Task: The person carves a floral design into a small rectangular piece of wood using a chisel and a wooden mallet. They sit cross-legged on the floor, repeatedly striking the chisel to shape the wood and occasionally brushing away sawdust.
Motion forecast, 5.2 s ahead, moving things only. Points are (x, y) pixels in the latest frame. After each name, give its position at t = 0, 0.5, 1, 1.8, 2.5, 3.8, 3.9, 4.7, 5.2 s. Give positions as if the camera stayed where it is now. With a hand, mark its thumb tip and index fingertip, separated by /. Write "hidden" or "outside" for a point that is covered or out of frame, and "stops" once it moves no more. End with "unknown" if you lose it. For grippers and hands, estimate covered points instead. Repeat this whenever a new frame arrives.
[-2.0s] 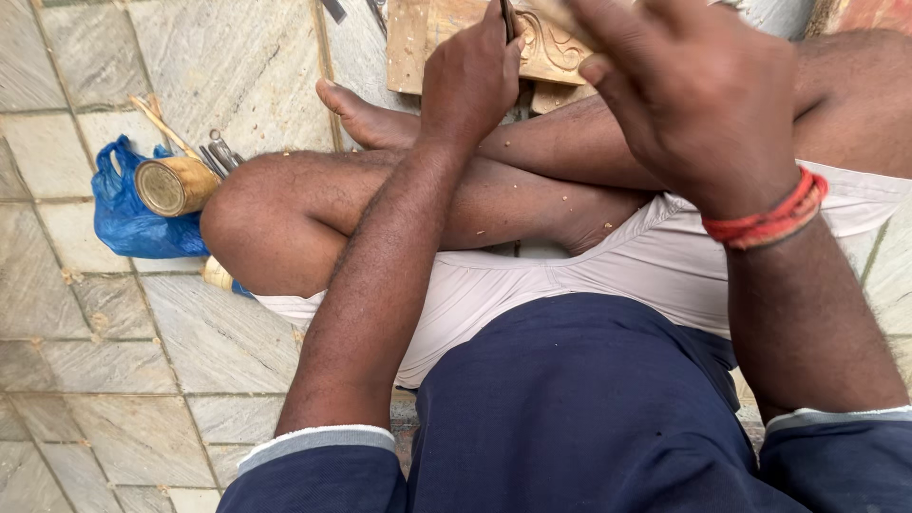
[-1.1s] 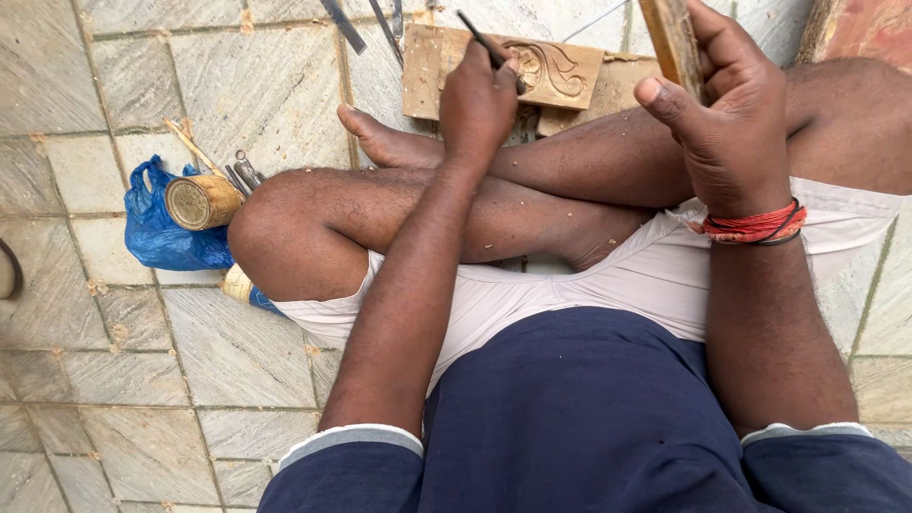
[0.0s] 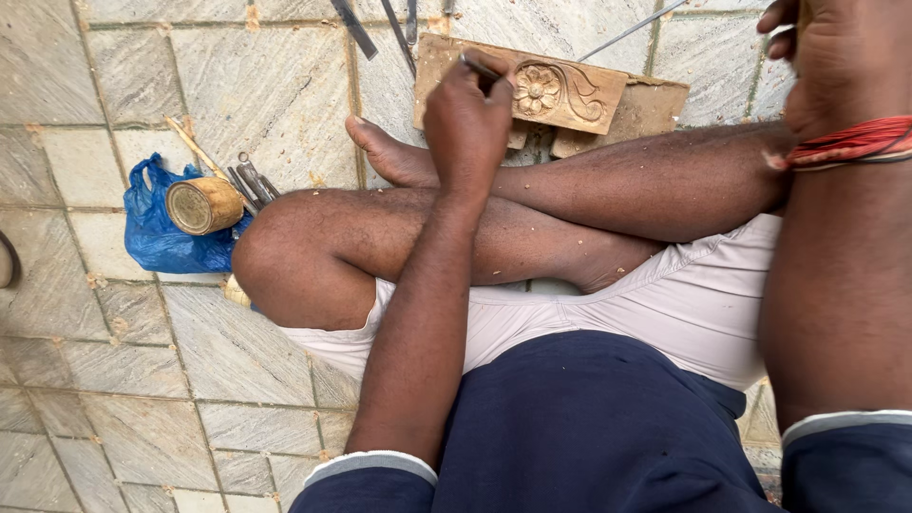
thin metal chisel: (482, 70) (530, 145) (540, 140) (540, 134) (542, 140) (541, 140) (538, 138) stops
flat wooden mallet stick: (807, 14) (683, 117) (596, 201) (574, 189) (573, 217) (591, 204) (591, 197) (583, 215) (575, 203)
left hand: (501, 73)/(497, 73) (507, 192)/(519, 154) (544, 167)/(568, 128) (539, 152)/(559, 129) (535, 158)/(565, 131) (536, 159)/(565, 129) (534, 154)/(564, 124) (527, 148)/(553, 133) (522, 151)/(555, 129)
right hand: outside (766, 53)/(779, 39) (683, 130)/(679, 113) (665, 127)/(685, 126) (643, 137)/(666, 130) (662, 90)/(675, 102) (659, 94)/(681, 106) (650, 119)/(671, 119) (647, 109)/(673, 120)

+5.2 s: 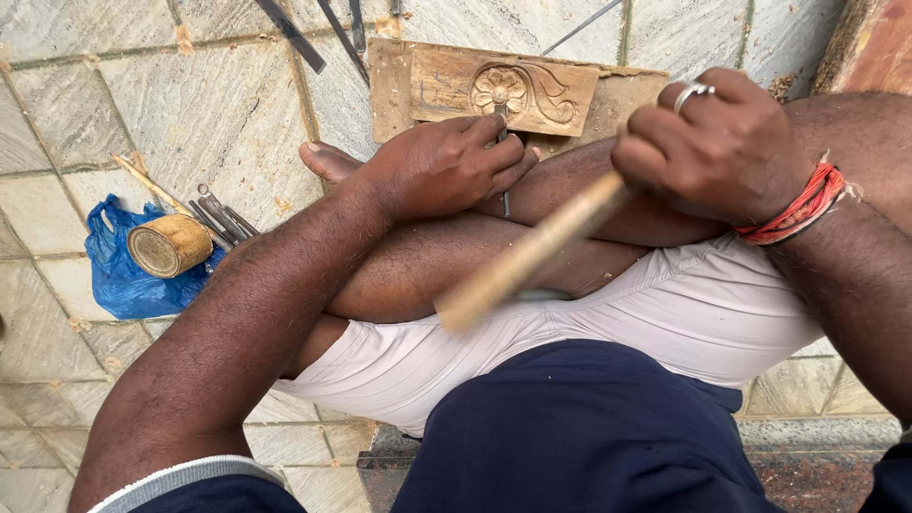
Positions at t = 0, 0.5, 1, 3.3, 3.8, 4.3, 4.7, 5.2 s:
thin metal chisel: (503, 158) (450, 53) (483, 74) (508, 75) (509, 79) (496, 72) (503, 81) (498, 74)
left hand: (491, 170)/(526, 143) (441, 20)/(447, 19) (479, 55)/(471, 53) (512, 71)/(491, 61) (516, 77)/(492, 56) (486, 62)/(484, 52) (501, 74)/(490, 69) (504, 69)/(491, 66)
right hand: (627, 130)/(658, 142) (728, 57)/(757, 75) (767, 57)/(755, 76) unknown

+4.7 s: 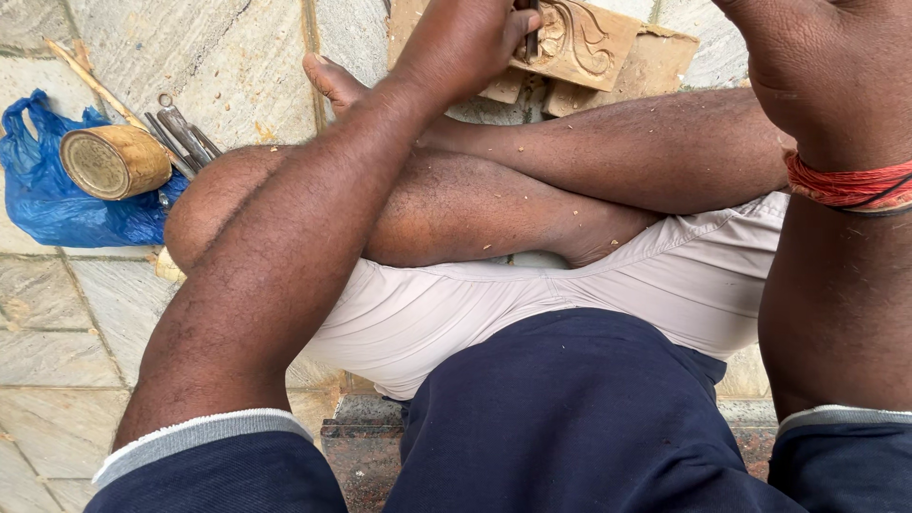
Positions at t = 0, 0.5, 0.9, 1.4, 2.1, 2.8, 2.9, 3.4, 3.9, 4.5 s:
thin metal chisel: (532, 26) (527, 19) (534, 17) (540, 10) (553, 16) (540, 17) stops
left hand: (533, 16)/(519, 13) (536, 12)/(520, 11) (540, 19)/(522, 5) (542, 17)/outside (555, 19)/(547, 5) (541, 6)/(522, 6) (535, 4)/(521, 10) (531, 4)/(524, 8) (534, 14)/(526, 18) (536, 20)/(530, 15)
right hand: (710, 7)/(715, 25) (711, 5)/(720, 22) (671, 6)/(695, 12) outside/(688, 4) outside/(739, 37) outside/(717, 24) outside/(712, 16) outside/(708, 13) outside/(725, 34) (704, 9)/(713, 29)

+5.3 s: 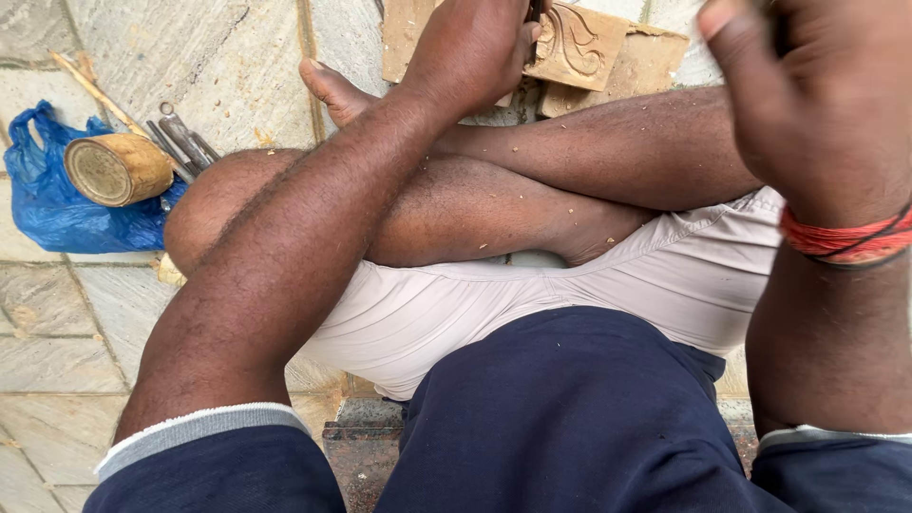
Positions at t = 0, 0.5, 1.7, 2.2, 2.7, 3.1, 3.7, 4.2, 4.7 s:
thin metal chisel: (536, 17) (499, 26) (518, 17) (514, 15) (508, 27) (503, 36) (519, 7) outside (501, 35)
flat wooden mallet stick: hidden (809, 39) (687, 21) (706, 12) (754, 40) (803, 0) outside outside outside
wood block with carved flower: (542, 37) (542, 37) (542, 37) (542, 37) (542, 37) (566, 42) outside outside outside
flat brown support board: (626, 70) (626, 70) (626, 70) (626, 70) (626, 70) (626, 70) outside outside outside
worn wooden support board: (405, 40) (405, 40) (405, 40) (405, 40) (405, 40) (405, 40) (531, 80) (577, 63) (605, 53)
left hand: (536, 31)/(524, 6) (502, 8)/(482, 20) (526, 32)/(504, 7) (512, 17)/(493, 14) outside (516, 81)/outside (557, 47)/(486, 2) (595, 16)/outside (546, 23)/(506, 63)
right hand: (736, 27)/(735, 38) outside/(777, 25) (669, 55)/(696, 35) (684, 33)/(715, 53) outside outside outside outside outside

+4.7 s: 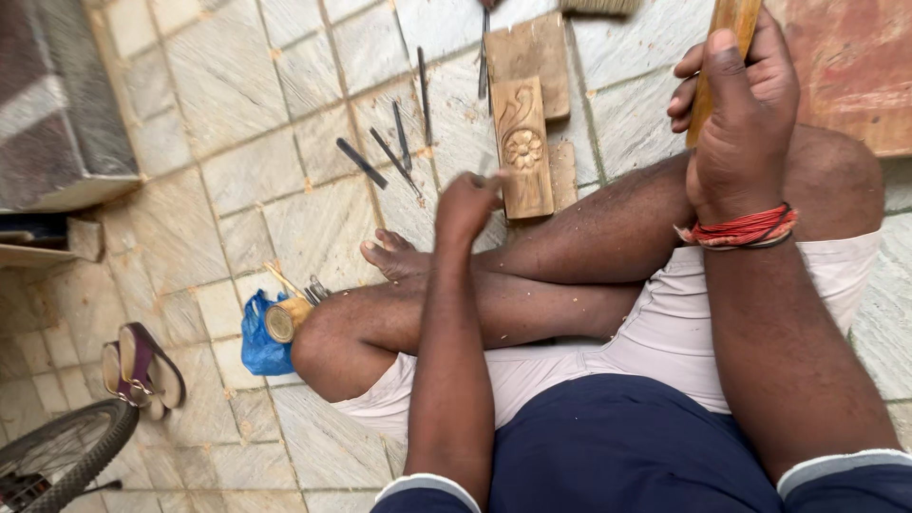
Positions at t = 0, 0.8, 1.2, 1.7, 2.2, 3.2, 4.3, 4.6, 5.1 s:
thin metal chisel: (482, 180) (462, 142) (467, 141) (470, 139) (469, 129) (459, 166) (465, 160) (461, 160) (453, 158)
flat wooden mallet stick: (724, 57) (656, 86) (646, 91) (640, 98) (632, 100) (634, 115) (634, 106) (624, 105) (606, 105)
wood block with carved flower: (522, 148) (522, 148) (522, 148) (522, 148) (522, 148) (522, 148) (477, 168) (463, 164) (463, 160)
flat brown support board: (530, 64) (530, 64) (530, 64) (530, 64) (530, 64) (530, 64) (549, 170) (540, 163) (540, 163)
worn wooden support board: (559, 174) (559, 174) (559, 174) (559, 174) (559, 174) (559, 174) (419, 192) (431, 204) (431, 204)
left hand: (507, 165)/(496, 194) (467, 135)/(464, 128) (482, 143)/(465, 127) (485, 141)/(473, 128) (485, 136)/(476, 122) (473, 152)/(472, 148) (437, 182)/(454, 131) (377, 160)/(410, 168) (465, 175)/(423, 140)
right hand: (729, 41)/(720, 17) (659, 53)/(640, 56) (648, 51)/(632, 55) (640, 63)/(627, 64) (613, 83)/(611, 71) (623, 67)/(615, 79) (627, 76)/(618, 69) (619, 78)/(611, 65) (600, 76)/(594, 67)

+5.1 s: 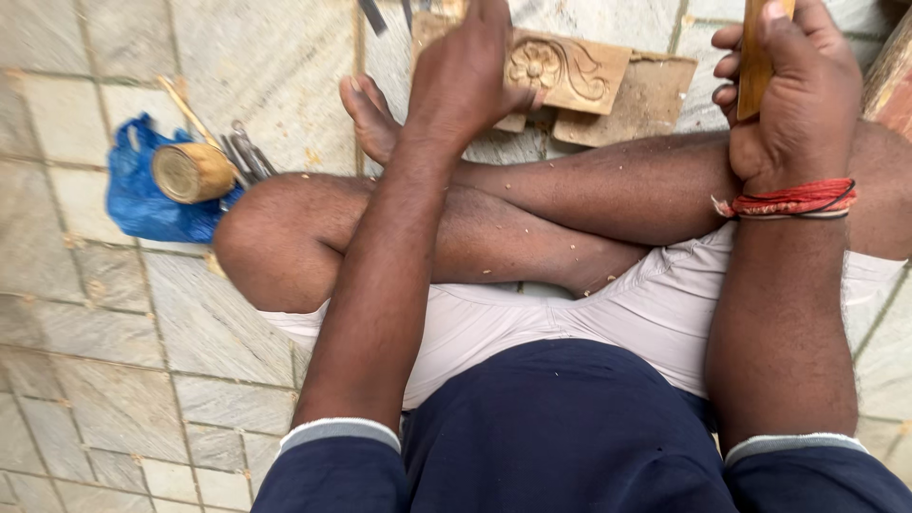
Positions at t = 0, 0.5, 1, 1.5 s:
thin metal chisel: (514, 61) (505, 56) (555, 64) hidden
flat wooden mallet stick: (757, 54) (799, 16) (826, 4) (807, 68)
wood block with carved flower: (539, 68) (543, 75) (563, 54) (591, 59)
flat brown support board: (636, 100) (653, 70) outside outside
worn wooden support board: (445, 71) (519, 129) (601, 110) (621, 104)
left hand: (527, 88)/(491, 22) (519, 115)/(488, 75) (592, 98)/(524, 97) outside/(586, 3)
right hand: (774, 14)/outside (801, 19)/outside (830, 6)/outside (843, 9)/(826, 18)

